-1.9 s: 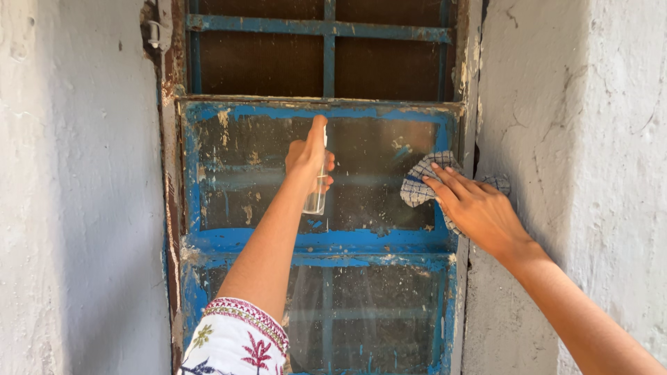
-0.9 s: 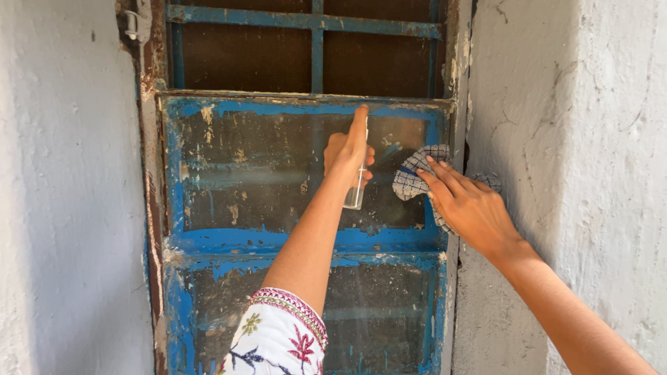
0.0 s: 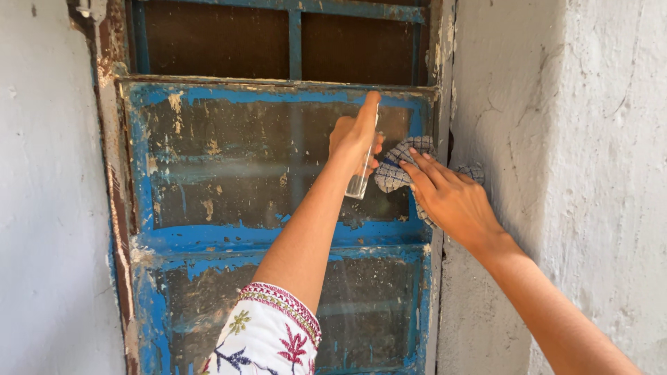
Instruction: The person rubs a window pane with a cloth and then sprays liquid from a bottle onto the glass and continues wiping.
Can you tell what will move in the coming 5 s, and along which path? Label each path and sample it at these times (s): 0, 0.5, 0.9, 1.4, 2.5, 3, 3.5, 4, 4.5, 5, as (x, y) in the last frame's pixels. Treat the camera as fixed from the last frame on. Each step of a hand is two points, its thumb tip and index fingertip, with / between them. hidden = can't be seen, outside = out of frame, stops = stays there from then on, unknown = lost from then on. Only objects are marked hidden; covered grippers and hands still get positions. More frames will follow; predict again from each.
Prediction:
small clear spray bottle: (365, 158) (380, 148) (397, 137) (410, 140) (372, 175) (410, 178) (404, 175) (370, 177) (342, 184) (321, 187)
checkered cloth: (415, 170) (417, 168) (419, 179) (426, 182) (460, 188) (478, 192) (478, 194) (479, 195) stops
left hand: (377, 94)/(378, 141) (399, 86)/(396, 127) (422, 77)/(412, 126) (433, 75)/(426, 122) (386, 113)/(386, 161) (425, 119)/(423, 163) (412, 113)/(416, 159) (382, 117)/(386, 158) (358, 123)/(358, 168) (336, 122)/(337, 171)
right hand: (417, 188)/(410, 162) (418, 188)/(411, 162) (415, 193)/(407, 170) (418, 192)/(413, 173) (458, 228)/(432, 197) (460, 224)/(450, 205) (463, 221)/(453, 207) (464, 224)/(455, 209) (465, 226)/(455, 209) (465, 230)/(452, 207)

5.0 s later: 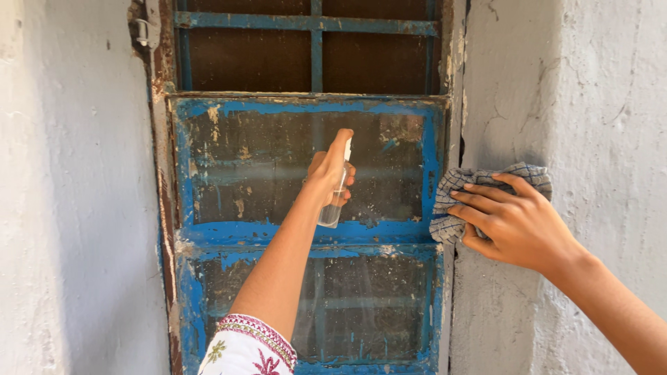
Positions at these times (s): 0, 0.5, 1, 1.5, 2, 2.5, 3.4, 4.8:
small clear spray bottle: (337, 187) (313, 192) (283, 193) (275, 194) (253, 201) (230, 207) (233, 179) (173, 233)
checkered cloth: (480, 196) (479, 197) (478, 198) (411, 223) (387, 227) (387, 229) stops
left hand: (350, 130)/(351, 173) (323, 138)/(325, 177) (292, 139)/(295, 178) (282, 138)/(287, 179) (260, 147)/(265, 188) (237, 155)/(243, 192) (233, 123)/(244, 160) (178, 178)/(185, 213)
right hand: (465, 225)/(453, 205) (466, 226)/(452, 207) (464, 227)/(452, 207) (407, 240)/(393, 214) (372, 242)/(367, 226) (368, 236)/(369, 229) stops

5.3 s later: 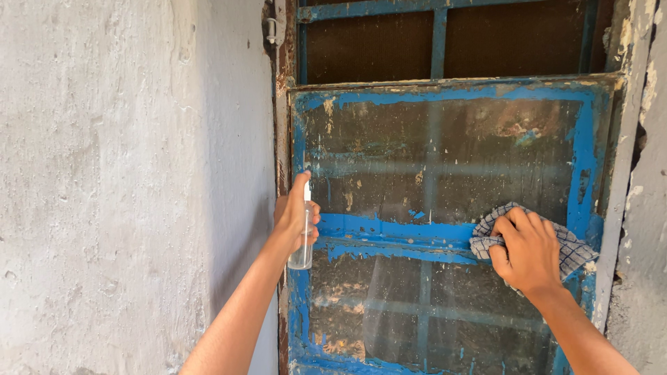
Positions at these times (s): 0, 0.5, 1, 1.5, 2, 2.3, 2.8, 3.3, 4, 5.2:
small clear spray bottle: (303, 229) (299, 235) (294, 249) (295, 261) (302, 268) (323, 267) (357, 269) (376, 269) (416, 275) (416, 262)
checkered cloth: (526, 242) (527, 242) (528, 243) (527, 244) (526, 244) (526, 245) (528, 245) (527, 248) (526, 251) (455, 245)
left hand: (308, 171)/(313, 213) (301, 180)/(309, 217) (304, 196)/(307, 230) (307, 207)/(307, 245) (315, 214)/(314, 252) (338, 216)/(339, 252) (370, 216)/(372, 253) (389, 213)/(389, 253) (434, 215)/(432, 258) (457, 236)/(425, 235)
right hand: (500, 245)/(499, 236) (500, 245)/(500, 236) (500, 247)/(500, 239) (499, 246)/(500, 239) (501, 246)/(499, 239) (499, 247)/(499, 238) (501, 247)/(501, 239) (502, 250)/(502, 240) (511, 264)/(506, 244) (455, 245)/(455, 220)

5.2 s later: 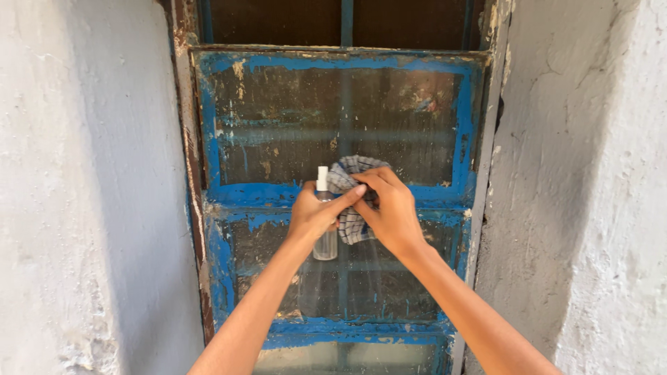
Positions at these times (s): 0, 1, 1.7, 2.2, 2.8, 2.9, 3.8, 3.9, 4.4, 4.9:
small clear spray bottle: (325, 218) (292, 201) (335, 135) (401, 214) (402, 233) (402, 238) (436, 239) (439, 238) (459, 241) (470, 249)
checkered cloth: (357, 198) (315, 231) (280, 240) (273, 233) (275, 251) (276, 251) (279, 249) (280, 248) stops
left hand: (359, 190)/(333, 193) (316, 213)/(294, 207) (275, 220)/(259, 202) (281, 209)/(278, 192) (278, 236)/(274, 221) (279, 233)/(274, 220) (286, 232)/(281, 219) (286, 231)/(282, 217) (288, 228)/(282, 216) (288, 225)/(282, 214)
right hand: (357, 198)/(356, 176) (286, 200)/(301, 186) (369, 87)/(359, 97) (414, 159)/(404, 191) (395, 179)/(395, 213) (395, 185)/(395, 220) (438, 189)/(434, 219) (442, 187)/(435, 220) (466, 189)/(456, 221) (484, 197)/(471, 223)

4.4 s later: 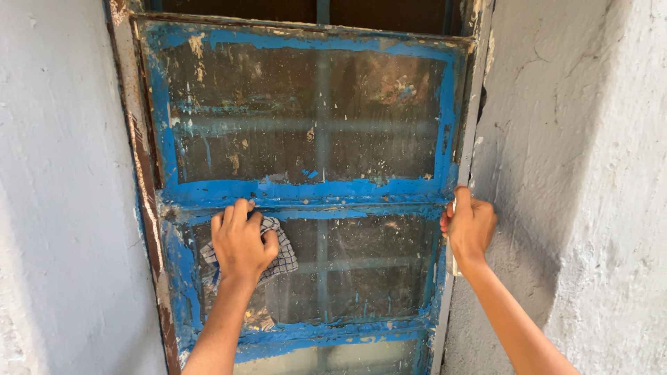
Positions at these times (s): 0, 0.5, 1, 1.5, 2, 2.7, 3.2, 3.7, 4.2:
small clear spray bottle: (454, 240) (465, 247) (459, 236) (460, 206) (453, 188) (424, 192) (382, 197) (346, 205) (309, 202)
checkered cloth: (260, 251) (260, 249) (259, 247) (256, 246) (254, 251) (236, 259) (232, 268) (228, 280) (232, 288)
left hand: (266, 231)/(258, 218) (266, 228)/(258, 216) (265, 227)/(258, 215) (264, 225)/(256, 212) (256, 226)/(252, 210) (246, 236)/(242, 231) (243, 244)/(236, 246) (244, 250)/(233, 250) (234, 252)/(237, 242)
right hand: (461, 184)/(450, 218) (479, 193)/(465, 220) (476, 183)/(461, 208) (473, 150)/(463, 178) (461, 128)/(457, 158) (418, 132)/(418, 165) (380, 137)/(377, 171) (339, 143)/(340, 182) (296, 138)/(301, 179)

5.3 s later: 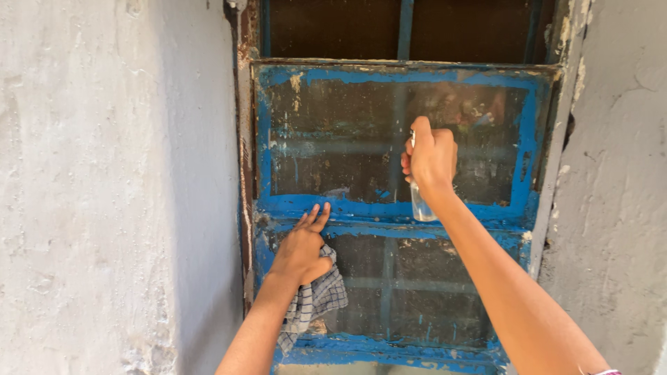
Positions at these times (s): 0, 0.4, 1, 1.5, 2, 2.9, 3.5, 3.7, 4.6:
small clear spray bottle: (417, 182) (476, 187) (543, 196) (543, 232) (546, 199) (397, 187) (334, 194) (326, 195) (428, 237)
right hand: (416, 121)/(409, 154) (476, 122)/(465, 155) (551, 135)/(542, 168) (544, 172)/(536, 204) (560, 137)/(544, 169) (380, 125)/(380, 162) (314, 135)/(318, 170) (309, 138)/(310, 172) (422, 185)/(421, 218)

